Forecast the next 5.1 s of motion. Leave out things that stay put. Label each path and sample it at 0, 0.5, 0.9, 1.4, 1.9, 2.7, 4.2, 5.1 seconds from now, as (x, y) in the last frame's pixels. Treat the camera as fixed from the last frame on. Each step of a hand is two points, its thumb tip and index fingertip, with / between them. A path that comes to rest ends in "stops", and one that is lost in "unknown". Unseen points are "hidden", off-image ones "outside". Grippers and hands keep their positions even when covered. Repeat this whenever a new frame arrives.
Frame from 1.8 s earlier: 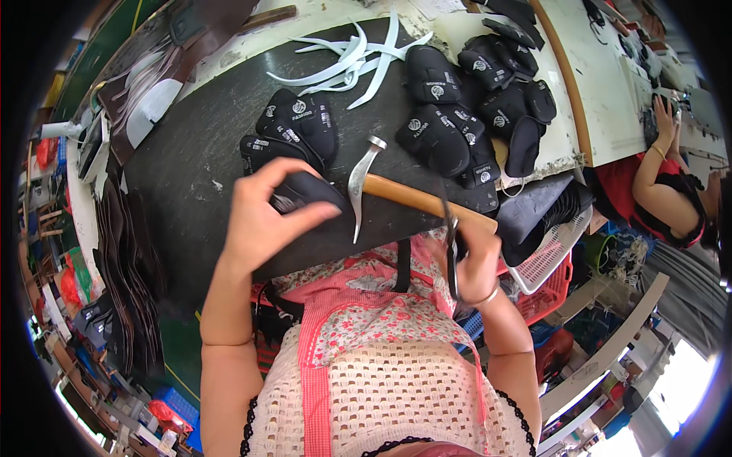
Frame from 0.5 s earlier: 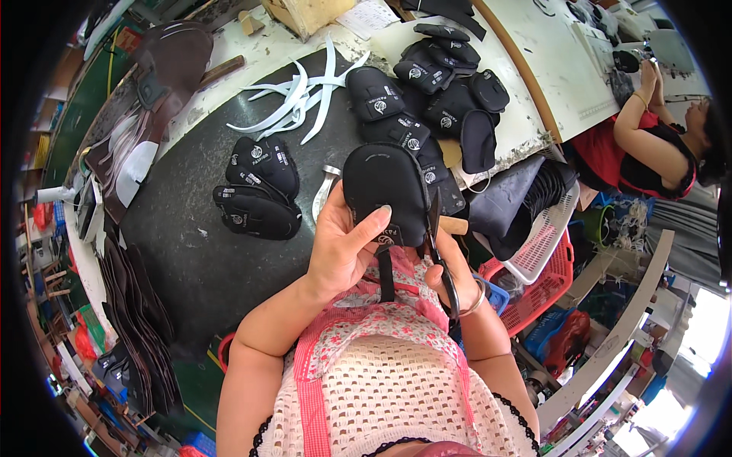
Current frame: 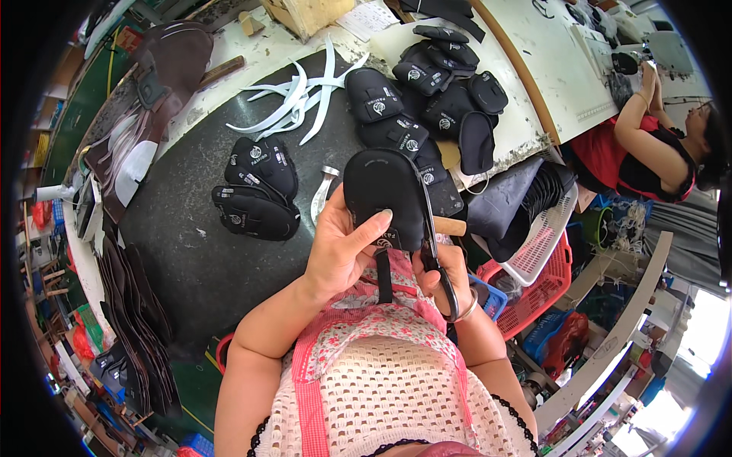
black-handled scissors: (433, 251) (444, 260) (454, 269) (453, 280) (447, 288) (426, 311) (458, 149) (437, 262)
black padded shoe tongue: (384, 199) (402, 217) (388, 250) (390, 268) (392, 274) (382, 297) (275, 236) (275, 236)
black padded shoe tongue: (372, 95) (372, 95) (372, 95) (372, 95) (372, 95) (372, 95) (382, 158) (376, 213)
left hand: (386, 218)/(382, 178) (403, 234)/(400, 197) (393, 255)/(389, 224) (394, 286)/(377, 269) (393, 288)/(376, 271) (383, 315)/(364, 297) (376, 218)/(367, 183) (376, 217)/(374, 191)
right hand: (424, 275)/(418, 269) (436, 280)/(428, 283) (458, 290)/(446, 297) (453, 309)/(449, 283) (443, 323)/(456, 286) (412, 338)/(430, 312) (395, 183)/(424, 167) (450, 293)/(408, 259)

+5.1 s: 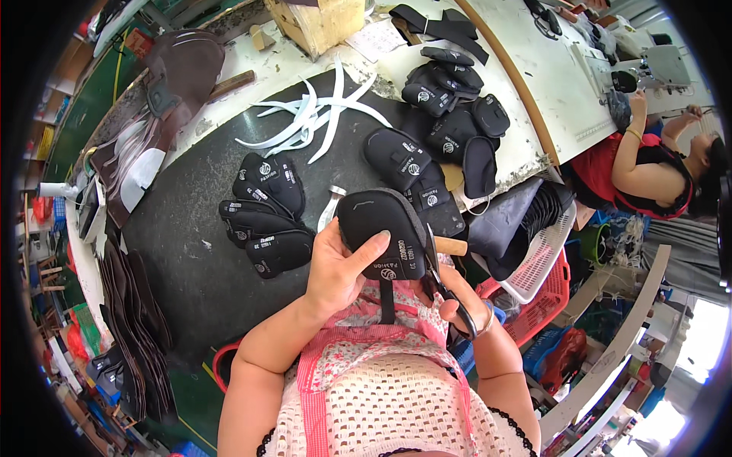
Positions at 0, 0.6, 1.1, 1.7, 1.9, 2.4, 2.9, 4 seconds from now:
black-handled scissors: (439, 281) (443, 286) (447, 294) (450, 314) (448, 312) (449, 320) (442, 328) (415, 323)
black padded shoe tongue: (382, 233) (399, 256) (404, 273) (389, 287) (390, 289) (386, 285) (388, 297) (354, 302)
left hand: (383, 237)/(381, 212) (405, 258)/(407, 237) (412, 280)/(410, 249) (400, 308)/(388, 258) (400, 307)/(384, 254) (397, 297)/(379, 249) (404, 312)/(389, 255) (374, 313)/(352, 260)
right hand: (453, 311)/(411, 277) (440, 310)/(427, 292) (450, 322)/(442, 312) (452, 336)/(446, 321) (447, 338)/(444, 317) (447, 339)/(444, 333) (437, 347)/(442, 336) (398, 342)/(418, 323)

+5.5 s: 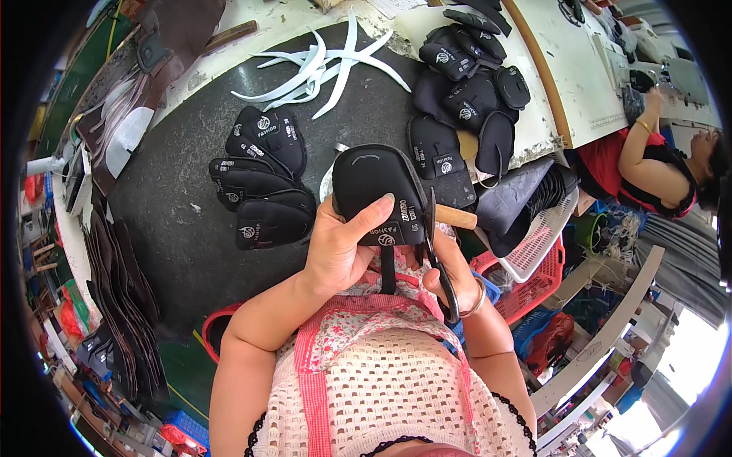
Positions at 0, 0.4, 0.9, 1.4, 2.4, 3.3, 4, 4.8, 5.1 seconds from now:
black-handled scissors: (435, 256) (433, 250) (439, 258) (465, 238) (452, 268) (450, 283) (447, 144) (479, 237) (435, 275)
black padded shoe tongue: (379, 195) (375, 197) (390, 221) (407, 271) (383, 229) (400, 261) (273, 208) (258, 204) (258, 204)
black padded shoe tongue: (435, 149) (435, 149) (435, 149) (435, 149) (435, 149) (435, 149) (430, 142) (368, 220) (384, 231)
left hand: (381, 199)/(393, 185) (385, 202)/(390, 186) (407, 231)/(408, 205) (409, 287)/(414, 246) (392, 238)/(395, 219) (414, 274)/(414, 255) (282, 217)/(255, 185) (387, 233)/(390, 212) (397, 244)/(399, 220)
right hand: (429, 278)/(408, 249) (430, 280)/(422, 267) (433, 280)/(422, 268) (431, 260)/(431, 249) (471, 293)/(445, 290) (449, 304)/(445, 293) (427, 166)/(469, 154) (433, 264)/(443, 258) (435, 294)/(412, 275)

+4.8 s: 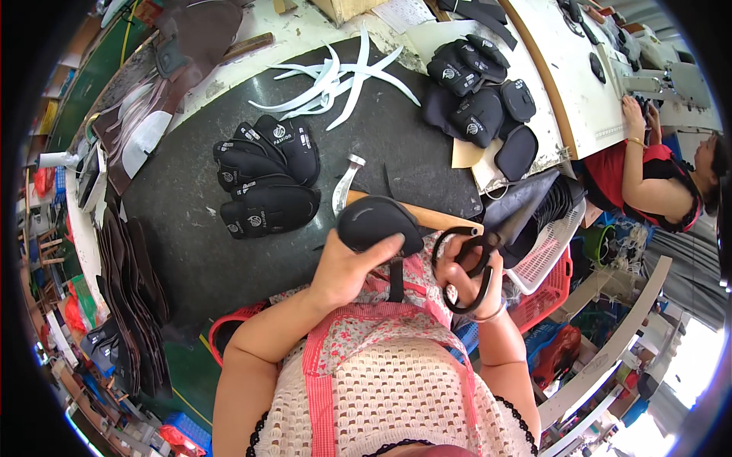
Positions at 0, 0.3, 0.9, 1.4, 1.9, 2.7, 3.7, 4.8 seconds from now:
black-handled scissors: (485, 246) (443, 282) (440, 291) (437, 290) (437, 293) (486, 251) (449, 296) (413, 299)
black padded shoe tongue: (379, 226) (394, 237) (400, 243) (398, 247) (400, 257) (408, 266) (386, 255) (356, 275)
left hand: (397, 240)/(400, 220) (406, 251)/(408, 228) (413, 255)/(414, 238) (411, 260)/(414, 241) (412, 263)/(407, 230) (408, 280)/(406, 256) (391, 263)/(389, 241) (364, 285)/(364, 263)
right hand: (441, 271)/(450, 266) (442, 300)/(420, 283) (433, 306)/(428, 291) (440, 306)/(419, 293) (437, 305)/(418, 297) (432, 275)/(438, 268) (465, 318)/(428, 304) (402, 319)/(418, 308)

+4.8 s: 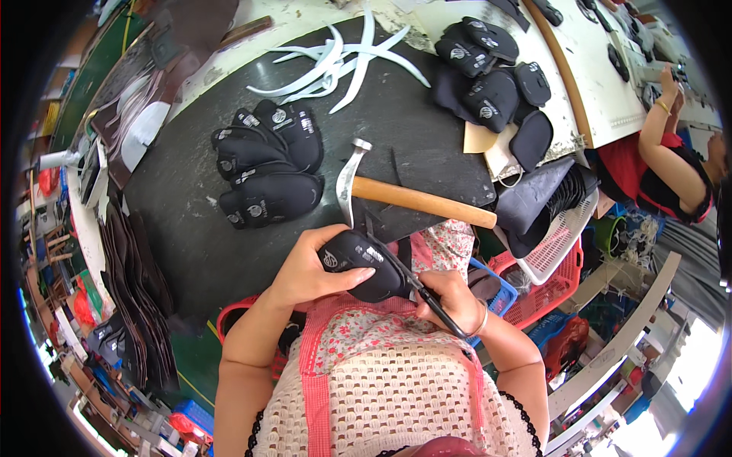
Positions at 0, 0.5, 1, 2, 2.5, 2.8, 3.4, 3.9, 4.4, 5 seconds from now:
black-handled scissors: (421, 290) (438, 273) (454, 222) (195, 233) (216, 265) (538, 131) (571, 201) (484, 189) (440, 247) (442, 266)
wooden-handled hammer: (407, 198) (407, 198) (406, 199) (182, 228) (200, 256) (186, 252) (194, 259) stops
black padded shoe tongue: (361, 265) (316, 257) (254, 229) stops
black padded shoe tongue: (532, 139) (532, 139) (532, 139) (532, 139) (532, 139) (533, 145) (536, 156) (389, 193) (382, 197) (398, 221)
left hand: (370, 276)/(370, 252) (320, 268)/(310, 238) (338, 214)/(336, 188) (301, 293)/(301, 269) (233, 300)/(217, 286) (244, 283)/(210, 283) (439, 223)/(439, 197) (410, 201)/(406, 177) (401, 210)/(402, 192) (416, 234)/(420, 216)
right hand: (409, 312)/(426, 299) (408, 283)/(437, 267) (448, 229)/(464, 209) (222, 264)/(221, 238) (240, 287)/(239, 254) (502, 140)/(534, 150) (537, 179)/(557, 183) (434, 207)/(451, 204) (437, 275)/(418, 247) (431, 297)/(431, 285)

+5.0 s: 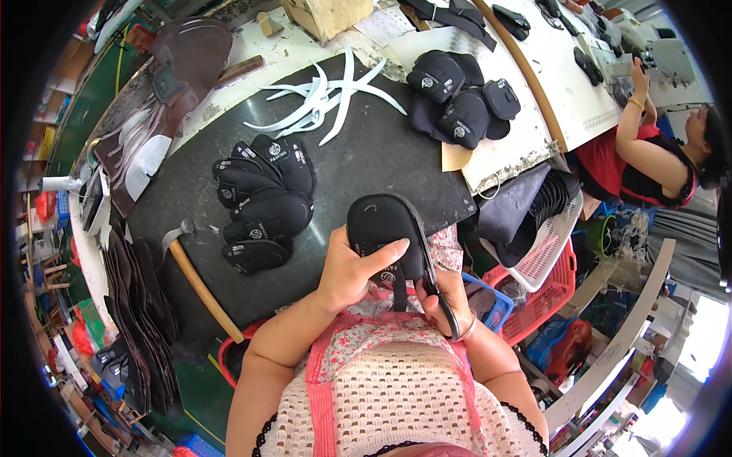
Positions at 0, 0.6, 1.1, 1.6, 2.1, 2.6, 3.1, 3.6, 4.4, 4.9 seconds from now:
black-handled scissors: (431, 278) (438, 297) (435, 300) (440, 308) (469, 260) (444, 286) (449, 290) (443, 294) (434, 296) (489, 119)
black padded shoe tongue: (385, 238) (401, 262) (400, 268) (401, 283) (396, 273) (380, 264) (379, 261) (386, 274) (369, 290) (253, 205)
left hand: (403, 248)/(404, 232) (418, 272)/(417, 253) (417, 281)/(417, 260) (415, 298)/(418, 270) (404, 274)/(396, 258) (388, 264)/(379, 254) (389, 261)/(379, 248) (396, 275)/(383, 267) (375, 291)/(361, 269) (265, 211)/(233, 198)
right hand: (423, 305)/(424, 297) (437, 313)/(418, 301) (433, 315)/(422, 313) (438, 322)/(433, 325) (422, 281)/(432, 271) (452, 303)/(432, 302) (456, 307)/(449, 306) (433, 316)/(443, 300) (422, 308)/(443, 301) (457, 130)/(494, 133)

